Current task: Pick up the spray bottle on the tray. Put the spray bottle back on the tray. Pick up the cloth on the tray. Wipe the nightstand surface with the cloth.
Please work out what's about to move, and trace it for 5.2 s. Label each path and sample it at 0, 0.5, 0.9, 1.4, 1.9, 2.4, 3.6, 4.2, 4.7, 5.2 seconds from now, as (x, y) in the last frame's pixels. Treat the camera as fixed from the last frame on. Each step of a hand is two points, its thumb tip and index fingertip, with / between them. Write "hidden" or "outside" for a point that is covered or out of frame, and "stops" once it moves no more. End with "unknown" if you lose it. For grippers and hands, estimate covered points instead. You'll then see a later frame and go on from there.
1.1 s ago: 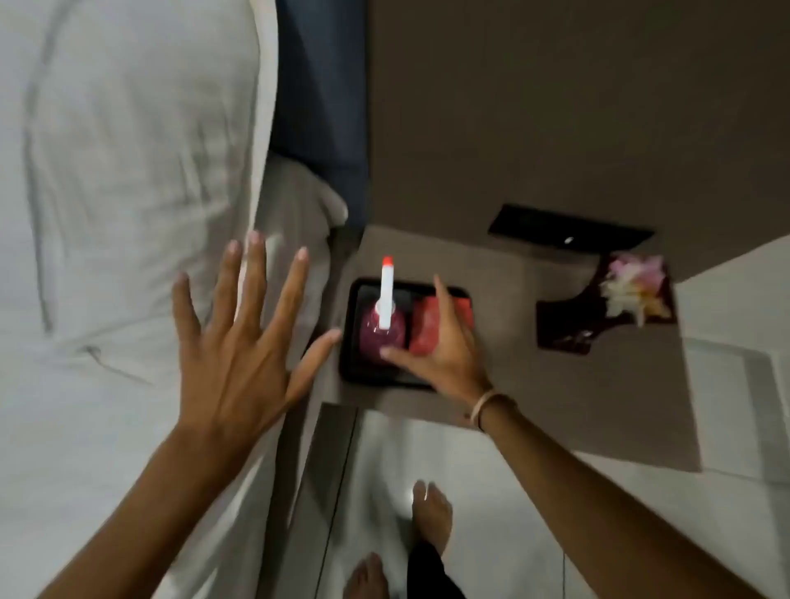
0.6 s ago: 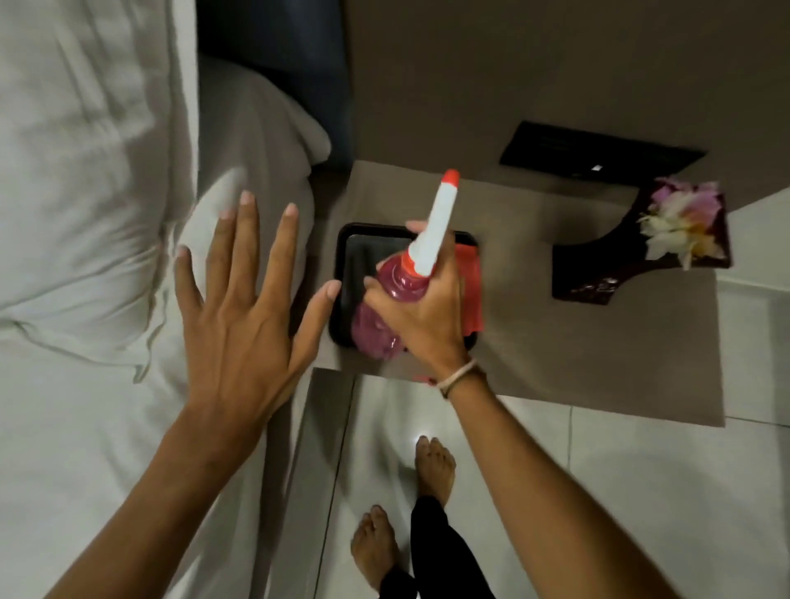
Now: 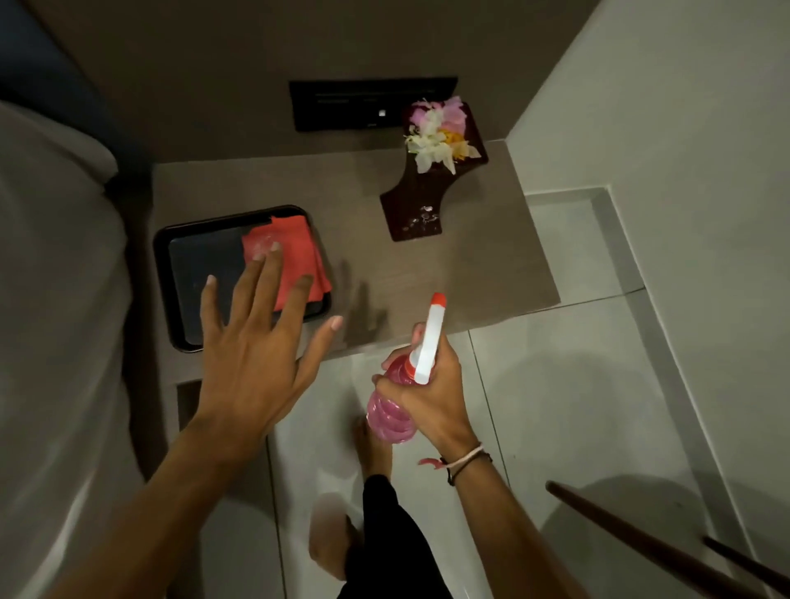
pink spray bottle with white trigger head: (402, 383) (394, 391) (255, 297) (153, 257) (160, 241) stops
red cloth: (290, 259) (290, 259) (290, 259) (290, 259) (290, 259) (286, 261) (442, 309) (457, 186) (403, 212) (480, 207)
left hand: (332, 322)/(297, 284) (314, 331)/(277, 290) (155, 347)/(98, 309) (121, 356)/(53, 323) (260, 321)/(242, 303) (273, 262)/(258, 272) (496, 169)/(492, 117) (487, 127)/(485, 89) (486, 136)/(484, 100) (487, 122)/(482, 95)
right hand: (370, 379)/(404, 329) (364, 386)/(397, 323) (228, 302)/(240, 241) (121, 271)/(124, 195) (295, 279)/(310, 250) (326, 272)/(329, 267) (458, 302)/(443, 301) (436, 204)/(460, 184) (373, 236)/(409, 205) (456, 220)/(488, 204)

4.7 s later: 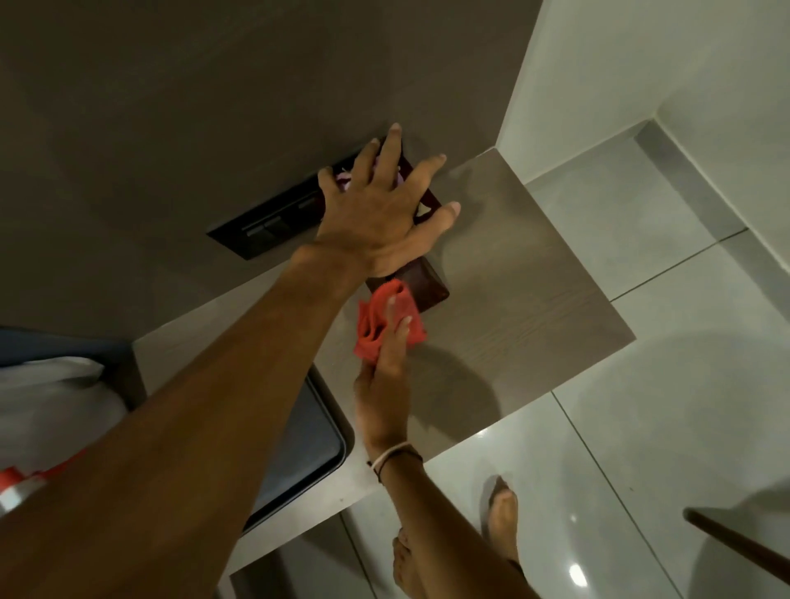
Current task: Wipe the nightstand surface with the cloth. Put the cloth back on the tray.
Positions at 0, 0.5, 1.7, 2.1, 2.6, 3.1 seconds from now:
red cloth: (388, 320) (483, 279) (409, 321) (398, 416) (432, 468) (265, 435)
left hand: (453, 208)/(438, 152) (447, 192)/(432, 146) (449, 204)/(432, 156) (460, 239)/(442, 175) (367, 348)/(352, 312) (258, 455)/(251, 437)
right hand: (364, 356)/(393, 305) (457, 304)/(493, 266) (386, 346)/(407, 319) (393, 419)/(396, 396) (461, 457)/(431, 420) (310, 413)/(311, 375)

